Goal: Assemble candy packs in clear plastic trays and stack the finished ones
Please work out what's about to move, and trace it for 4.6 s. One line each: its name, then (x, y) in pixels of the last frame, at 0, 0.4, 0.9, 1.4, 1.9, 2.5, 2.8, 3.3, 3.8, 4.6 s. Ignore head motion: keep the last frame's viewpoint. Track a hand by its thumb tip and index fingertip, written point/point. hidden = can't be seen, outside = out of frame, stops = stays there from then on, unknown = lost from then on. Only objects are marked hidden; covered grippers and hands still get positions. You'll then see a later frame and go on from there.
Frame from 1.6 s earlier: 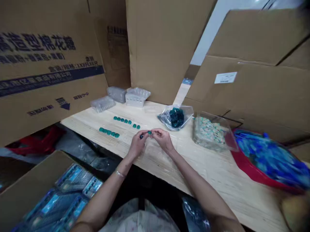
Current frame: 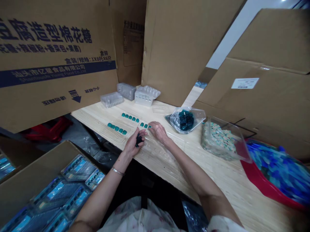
teal candy piece: hidden hidden (159, 134) (158, 134) (156, 133) (156, 134) (155, 135) (154, 129) stops
handful of dark teal candies: (139, 140) (147, 141) (150, 137) (148, 137) (149, 137) (149, 137) (146, 139) (142, 139) stops
left hand: (140, 128)/(145, 130) (146, 127)/(153, 134) (158, 133)/(158, 134) (156, 133)/(157, 137) (157, 136)/(155, 130) (154, 135)/(156, 132) (152, 136)/(153, 135) (148, 137)/(149, 138) stops
right hand: (149, 128)/(147, 126) (148, 137)/(145, 134) (162, 134)/(160, 131) (161, 135)/(159, 132) (160, 135)/(158, 134) (160, 132)/(157, 129) (158, 133)/(156, 131) (155, 128)/(152, 129) stops

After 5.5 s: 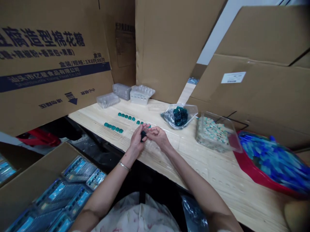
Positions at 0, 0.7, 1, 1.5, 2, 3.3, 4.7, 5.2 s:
teal candy piece: hidden hidden hidden hidden hidden hidden (144, 139) (137, 142)
handful of dark teal candies: (143, 135) (145, 134) (146, 136) (145, 136) (146, 136) (139, 140) hidden hidden
left hand: (143, 124)/(147, 124) (154, 131)/(154, 130) (153, 132)/(154, 131) (150, 132)/(151, 130) (152, 133)/(153, 130) (145, 138)/(145, 137) (144, 138)/(143, 140) (135, 140)/(137, 143)
right hand: (146, 134)/(149, 131) (157, 131)/(157, 127) (156, 132)/(156, 130) (155, 132)/(157, 131) (155, 135)/(154, 133) (155, 127)/(152, 128) (146, 137)/(146, 137) (139, 141)/(140, 139)

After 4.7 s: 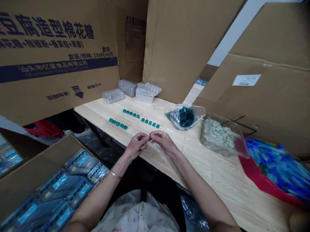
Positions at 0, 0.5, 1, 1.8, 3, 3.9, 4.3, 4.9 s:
teal candy piece: (150, 137) (142, 140) (135, 137) (132, 133) stops
teal candy piece: hidden hidden hidden hidden (147, 135) (144, 135) (144, 136) (137, 140)
left hand: (149, 136)/(148, 138) (140, 138)/(142, 141) (132, 141)/(133, 139) (129, 141)/(131, 139) (146, 136)/(147, 134) (146, 137)/(145, 134) (142, 137)/(144, 134) (136, 143)/(138, 139)
right hand: (152, 136)/(151, 135) (144, 139)/(145, 137) (136, 138)/(135, 136) (132, 132)/(132, 134) (149, 136)/(148, 133) (147, 137)/(143, 137) (148, 138)/(143, 138) (139, 141)/(139, 139)

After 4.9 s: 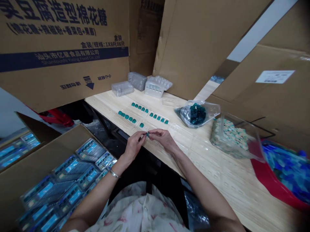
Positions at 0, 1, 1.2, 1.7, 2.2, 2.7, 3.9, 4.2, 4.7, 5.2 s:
teal candy piece: (147, 134) (145, 127) stops
teal candy piece: hidden hidden hidden (144, 134) (150, 133) (149, 137) (149, 139) (148, 137) (151, 128) (149, 129)
handful of dark teal candies: hidden hidden (132, 143) (137, 134) (139, 137) (140, 138) hidden hidden hidden hidden
left hand: (146, 136)/(148, 133) (142, 138)/(144, 137) (133, 128)/(139, 129) (135, 124)/(141, 124) (148, 136)/(149, 132) (148, 137)/(147, 136) (148, 138)/(147, 140) (148, 140)/(148, 138) (144, 139)/(145, 138) (143, 138)/(143, 137)
right hand: (149, 135)/(148, 133) (146, 128)/(145, 131) (145, 129)/(143, 127) (143, 138)/(142, 134) (149, 137)/(151, 133) (151, 140)/(152, 136) (150, 141)/(148, 139) (150, 141)/(149, 138) (151, 129)/(150, 129) (148, 129)/(149, 132)

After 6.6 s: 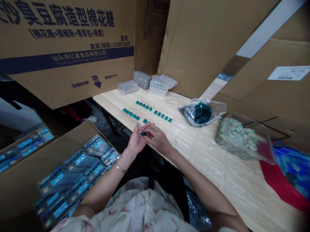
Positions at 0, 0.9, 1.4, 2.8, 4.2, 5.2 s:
teal candy piece: (143, 133) (155, 129) (157, 130) (156, 128) hidden (156, 128)
handful of dark teal candies: hidden hidden hidden hidden (204, 112) (210, 136)
left hand: (140, 122)/(151, 123) (151, 129)/(152, 131) (156, 131)/(157, 131) (154, 137)/(155, 133) (203, 121)/(205, 116) (222, 133)/(215, 133)
right hand: (146, 136)/(142, 132) (159, 130)/(158, 125) (159, 131)/(160, 127) (156, 131)/(155, 128) (234, 189)/(226, 183) (241, 165)/(236, 156)

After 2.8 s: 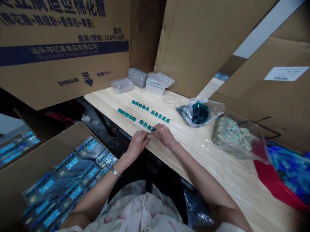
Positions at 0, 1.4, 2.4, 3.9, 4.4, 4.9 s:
teal candy piece: hidden hidden hidden (175, 142) (173, 141) (165, 143)
handful of dark teal candies: hidden (201, 112) (209, 138) (168, 145) (165, 142) (158, 142)
left hand: (151, 139)/(152, 135) (200, 121)/(202, 116) (222, 136)/(214, 135) (176, 142)/(173, 142) (173, 145)/(171, 141) (163, 143)/(164, 141)
right hand: (152, 132)/(151, 130) (233, 192)/(225, 186) (241, 169)/(236, 159) (178, 144)/(175, 141) (177, 145)/(172, 143) (170, 146)/(166, 143)

